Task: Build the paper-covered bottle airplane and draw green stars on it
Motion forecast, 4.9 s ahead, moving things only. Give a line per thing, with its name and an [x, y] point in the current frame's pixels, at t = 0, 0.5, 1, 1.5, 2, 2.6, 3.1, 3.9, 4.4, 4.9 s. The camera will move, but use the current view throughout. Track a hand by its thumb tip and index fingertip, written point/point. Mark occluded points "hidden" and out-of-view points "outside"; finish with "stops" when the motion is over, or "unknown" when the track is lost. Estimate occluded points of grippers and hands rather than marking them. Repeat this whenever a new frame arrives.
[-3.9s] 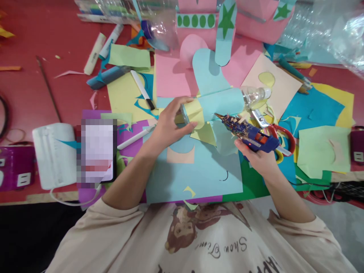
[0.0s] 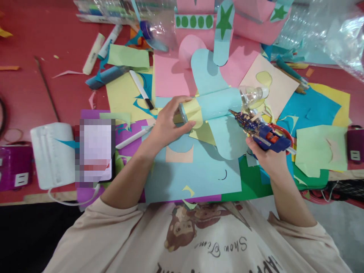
paper-covered bottle airplane: [220, 103] [219, 103] [219, 103] [201, 94] [204, 97] [206, 98] [218, 105] stops
dark blue hot glue gun: hidden [270, 132] [274, 131] [348, 128] [334, 133] [334, 137] stops
yellow paper strip: hidden hidden hidden hidden [244, 129] [243, 131] [285, 103] [221, 112] stops
left hand: [195, 121]/[192, 101] [194, 121]/[192, 101] [196, 121]/[193, 102] [166, 98]/[165, 86] [171, 101]/[170, 86] [177, 106]/[174, 89] [189, 116]/[186, 92] [190, 114]/[190, 97] [190, 114]/[191, 97] [191, 109]/[196, 97]

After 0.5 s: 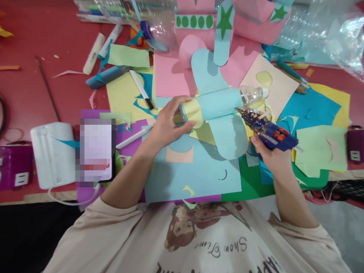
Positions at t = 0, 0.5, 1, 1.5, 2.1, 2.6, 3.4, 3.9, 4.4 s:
paper-covered bottle airplane: [220, 103] [219, 103] [201, 94] [204, 97] [206, 98] [218, 105] stops
dark blue hot glue gun: [270, 132] [273, 131] [348, 128] [334, 133] [334, 137] stops
yellow paper strip: hidden hidden hidden [244, 129] [243, 131] [285, 103] [221, 112] stops
left hand: [194, 121]/[192, 101] [196, 121]/[193, 102] [166, 98]/[165, 86] [171, 101]/[171, 86] [177, 106]/[174, 89] [190, 116]/[186, 92] [190, 114]/[190, 97] [190, 114]/[191, 97] [191, 109]/[196, 97]
right hand: [252, 141]/[254, 143] [254, 133]/[260, 144] [339, 130]/[347, 134] [328, 138]/[334, 143] [246, 134]/[247, 135] [287, 112]/[286, 108] [238, 120]/[228, 106] [233, 119]/[224, 107] [230, 120]/[223, 106]

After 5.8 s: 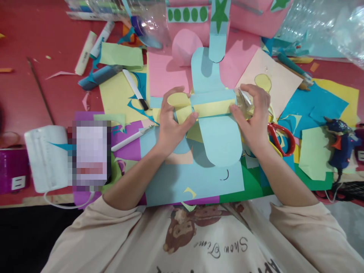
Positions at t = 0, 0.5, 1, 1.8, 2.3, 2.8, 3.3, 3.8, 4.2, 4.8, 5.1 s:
paper-covered bottle airplane: [214, 103] [213, 104] [212, 105] [211, 105] [212, 105] [211, 107] [211, 106] [211, 105] [207, 96] stops
yellow paper strip: [214, 108] [214, 110] [212, 111] [212, 111] [212, 110] [211, 111] [211, 112] [211, 112] [207, 106] [206, 107] [207, 110]
white marker with green tip: [127, 141] [127, 141] [127, 141] [127, 141] [127, 141] [127, 141] [127, 141] [127, 141] [127, 141] [141, 129] [145, 134]
left hand: [198, 113]/[192, 100] [198, 113]/[191, 99] [197, 113]/[188, 98] [198, 112]/[188, 98] [198, 112]/[188, 97] [201, 114]/[189, 99] [200, 114]/[190, 99] [192, 112]/[188, 98] [181, 110]/[161, 72] [152, 126]/[154, 124] [152, 138]/[153, 133]
right hand: [232, 108]/[238, 89] [231, 108]/[235, 91] [215, 135]/[208, 116] [220, 133]/[214, 114] [226, 129]/[222, 121] [209, 114]/[227, 81] [225, 109]/[232, 78] [238, 111]/[234, 91] [232, 110]/[230, 86] [237, 107]/[234, 90] [232, 115]/[224, 114]

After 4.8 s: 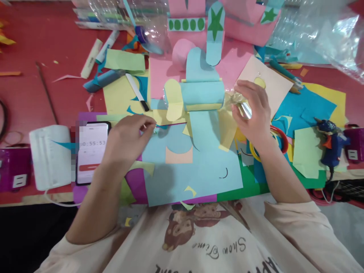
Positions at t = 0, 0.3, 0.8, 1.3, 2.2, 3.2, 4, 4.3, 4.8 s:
white marker with green tip: [142, 127] [146, 132] [211, 156] [218, 146] [248, 116] [215, 128] [209, 128] [208, 128] [213, 127]
small translucent marker cap: hidden hidden [185, 148] [197, 150] hidden [153, 126] stops
left hand: [153, 126]/[155, 124] [152, 137]/[154, 133] [186, 151]/[189, 146] [201, 155]/[201, 159] [174, 142]/[181, 138] [220, 161]/[218, 149] [216, 161]/[215, 159] stops
right hand: [232, 107]/[229, 91] [227, 114]/[220, 114] [199, 152]/[192, 135] [204, 154]/[208, 152] [251, 100]/[247, 116] [205, 129]/[206, 129] [200, 130]/[202, 132] [200, 131]/[201, 132] [204, 129]/[206, 132]

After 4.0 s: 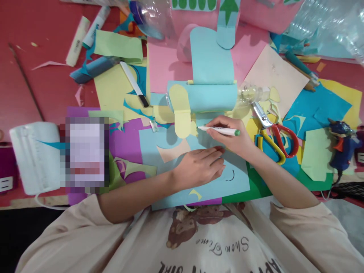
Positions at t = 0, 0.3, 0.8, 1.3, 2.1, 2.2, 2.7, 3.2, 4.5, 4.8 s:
white marker with green tip: [221, 131] [219, 132] [225, 130] [233, 127] [247, 122] [248, 122] [263, 119] [260, 129] [251, 134] [250, 134]
left hand: [224, 164]/[221, 162] [223, 164]/[221, 162] [223, 164]/[221, 162] [223, 164]/[221, 163] [223, 165]/[221, 163] [223, 164]/[221, 163] [223, 164]/[221, 162] [209, 151]/[218, 152] [203, 146]/[201, 114] [203, 146]/[202, 114]
right hand: [207, 131]/[208, 132] [207, 132]/[207, 133] [212, 130]/[213, 133] [220, 127]/[222, 131] [233, 122]/[237, 128] [233, 122]/[238, 128] [243, 115]/[245, 123] [250, 123]/[237, 119] [237, 128]/[238, 132] [237, 129]/[239, 134]

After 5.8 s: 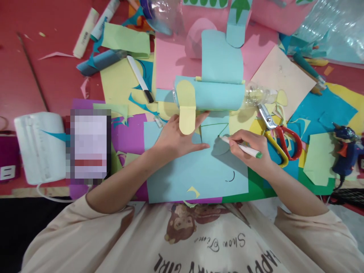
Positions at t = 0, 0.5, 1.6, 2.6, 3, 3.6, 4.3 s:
white marker with green tip: [242, 147] [235, 155] [241, 152] [237, 128] [235, 133] [235, 140] [234, 148]
left hand: [207, 145]/[206, 113] [205, 138]/[206, 113] [205, 138]/[206, 112] [205, 138]/[205, 112] [206, 138]/[206, 112] [205, 138]/[206, 112] [202, 134]/[205, 113]
right hand: [229, 144]/[234, 149] [223, 154]/[225, 156] [228, 149]/[227, 150] [231, 132]/[224, 122] [228, 135]/[220, 128] [227, 140]/[219, 137] [225, 149]/[218, 149]

